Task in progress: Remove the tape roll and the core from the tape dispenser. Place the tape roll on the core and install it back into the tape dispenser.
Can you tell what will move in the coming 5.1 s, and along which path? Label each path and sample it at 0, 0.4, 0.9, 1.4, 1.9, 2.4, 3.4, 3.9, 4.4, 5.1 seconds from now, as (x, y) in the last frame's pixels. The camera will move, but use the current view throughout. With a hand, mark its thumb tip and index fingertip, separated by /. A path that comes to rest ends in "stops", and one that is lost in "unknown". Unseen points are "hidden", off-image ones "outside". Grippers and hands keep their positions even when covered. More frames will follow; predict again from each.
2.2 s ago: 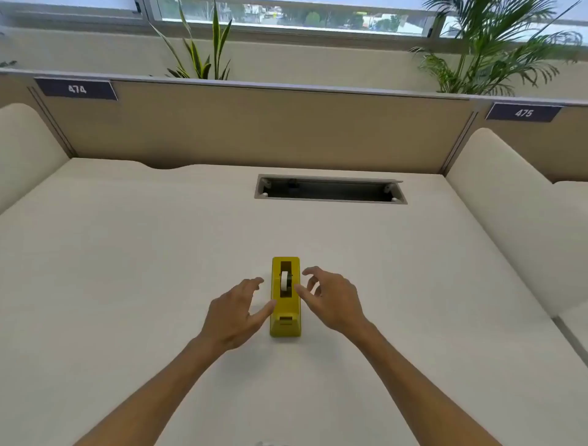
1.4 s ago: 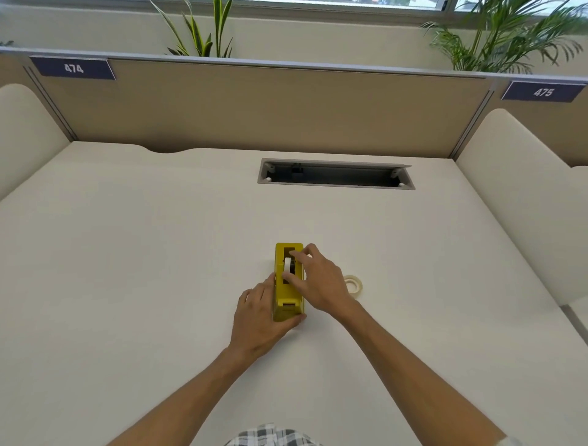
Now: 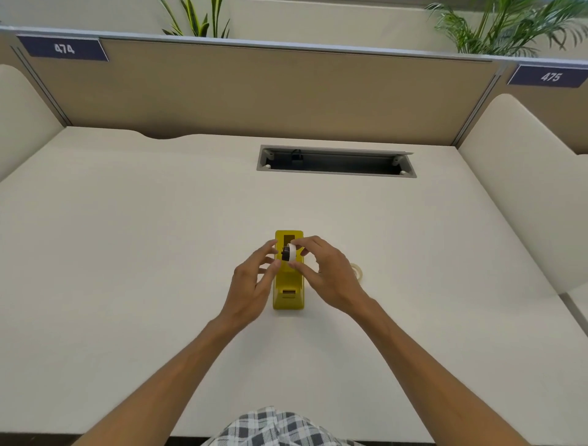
thin white tape roll: (292, 252) (300, 256) (325, 265) (323, 277) stops
black plastic tape core: (287, 253) (293, 257) (294, 256) (296, 262) (298, 265) (300, 265) (291, 271) (295, 268) (303, 269) (309, 268)
cream tape roll: (356, 272) (356, 272) (356, 272) (356, 272) (356, 272) (354, 273) (351, 274) (336, 259) (315, 269) (305, 269)
left hand: (277, 261)/(278, 242) (288, 265)/(291, 248) (289, 267)/(291, 248) (290, 273)/(293, 255) (293, 275)/(296, 255) (291, 265)/(295, 258) (286, 278)/(288, 263) (290, 276)/(291, 261) (297, 278)/(299, 258) (300, 280)/(302, 261)
right hand: (291, 260)/(292, 244) (297, 264)/(299, 248) (318, 273)/(317, 256) (318, 282)/(322, 253) (307, 260)/(299, 265) (307, 269)/(303, 259) (345, 280)/(351, 258) (333, 267)/(337, 248) (313, 279)/(316, 257) (301, 277)/(314, 258)

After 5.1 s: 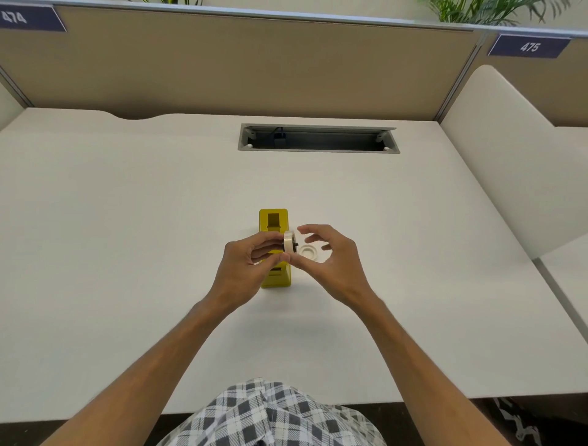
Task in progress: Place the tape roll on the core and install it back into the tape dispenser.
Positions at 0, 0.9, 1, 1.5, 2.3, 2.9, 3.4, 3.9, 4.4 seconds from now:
black plastic tape core: (293, 244) (283, 240) (283, 237) (275, 230) (270, 223) stops
cream tape roll: (288, 244) (287, 239) (287, 237) (279, 229) (273, 221) stops
left hand: (285, 255)/(286, 237) (286, 258)/(284, 226) (287, 255)/(285, 226) (277, 247)/(277, 218) (271, 238)/(273, 214) (270, 238)/(274, 216) (276, 235)/(275, 215) (272, 225)/(275, 215) (273, 226)/(273, 214)
right hand: (285, 252)/(298, 233) (279, 239)/(292, 244) (282, 234)/(294, 242) (275, 231)/(283, 238) (269, 223)/(277, 231) (270, 229)/(280, 225) (279, 243)/(278, 227) stops

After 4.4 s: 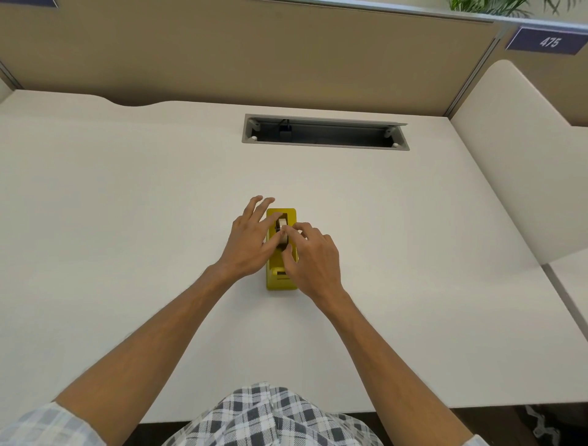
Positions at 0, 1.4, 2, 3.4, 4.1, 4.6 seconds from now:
left hand: (282, 228)/(281, 214) (286, 236)/(284, 219) stops
right hand: (290, 245)/(286, 230) (290, 245)/(287, 229) (289, 245)/(287, 230) (290, 248)/(286, 232) (288, 230)/(286, 225) (288, 224)/(286, 227)

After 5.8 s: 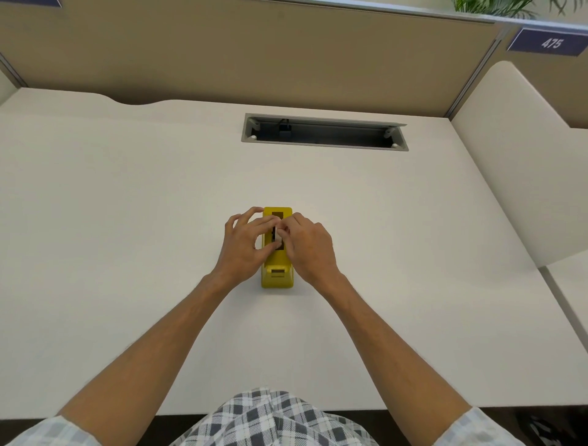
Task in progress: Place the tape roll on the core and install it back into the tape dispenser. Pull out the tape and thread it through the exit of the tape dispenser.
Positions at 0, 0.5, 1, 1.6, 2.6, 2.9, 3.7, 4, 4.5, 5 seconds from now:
left hand: (281, 238)/(281, 219) (280, 240)/(281, 220) (279, 239)/(282, 220) (282, 237)/(282, 222) (266, 242)/(275, 217) (266, 242)/(275, 218) (267, 243)/(273, 218) (267, 243)/(273, 218) (266, 243)/(273, 219) (275, 248)/(270, 253)
right hand: (284, 225)/(283, 224) (285, 229)/(284, 232) (281, 227)/(282, 226) (282, 227)/(282, 228) (282, 247)/(282, 246) (282, 249)/(282, 250) (284, 264)/(282, 265) (279, 275)/(280, 273) (283, 278)/(283, 276) (281, 279)/(280, 276)

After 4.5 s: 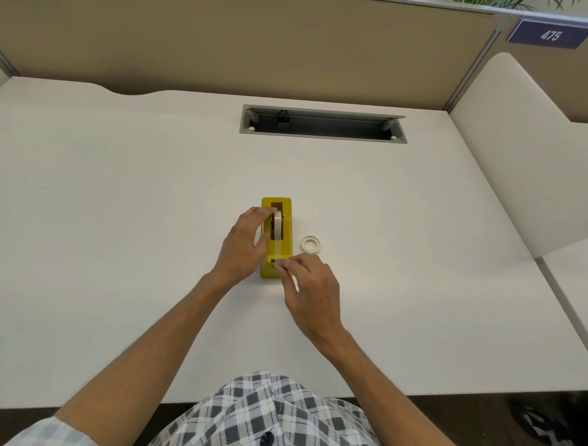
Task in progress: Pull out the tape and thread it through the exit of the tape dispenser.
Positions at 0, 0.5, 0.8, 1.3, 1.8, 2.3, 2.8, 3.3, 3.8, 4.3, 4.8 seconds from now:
left hand: (265, 233)/(272, 209) (274, 238)/(269, 243) (281, 237)/(275, 235) (275, 228)/(259, 217) (278, 234)/(270, 238) (276, 232)/(277, 239) (267, 241)/(270, 242) (271, 261)/(275, 252) (270, 268)/(268, 255) (271, 267)/(269, 254) (265, 264)/(269, 253)

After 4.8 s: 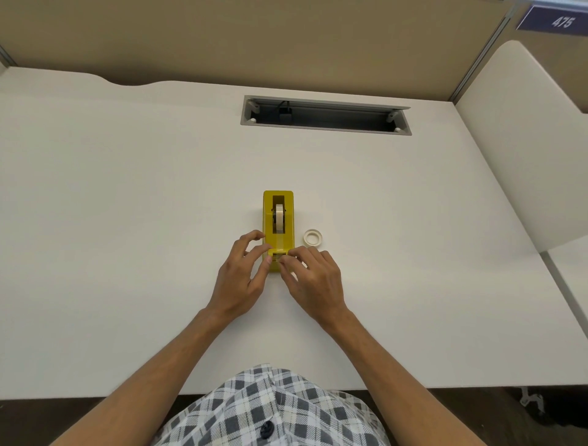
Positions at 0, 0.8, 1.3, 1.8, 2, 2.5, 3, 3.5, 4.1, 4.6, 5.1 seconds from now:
left hand: (267, 258)/(271, 246) (281, 225)/(279, 201) (281, 221)/(279, 200) (280, 220)/(280, 201) (280, 222)/(280, 203) stops
right hand: (283, 260)/(287, 258) (277, 250)/(287, 246) (274, 236)/(294, 215) (279, 229)/(287, 217) (280, 226)/(284, 222) (287, 217)/(287, 211) (289, 201)/(289, 203) (285, 223)/(278, 237) (284, 224)/(278, 233) (283, 232)/(279, 247) (287, 217)/(281, 229)

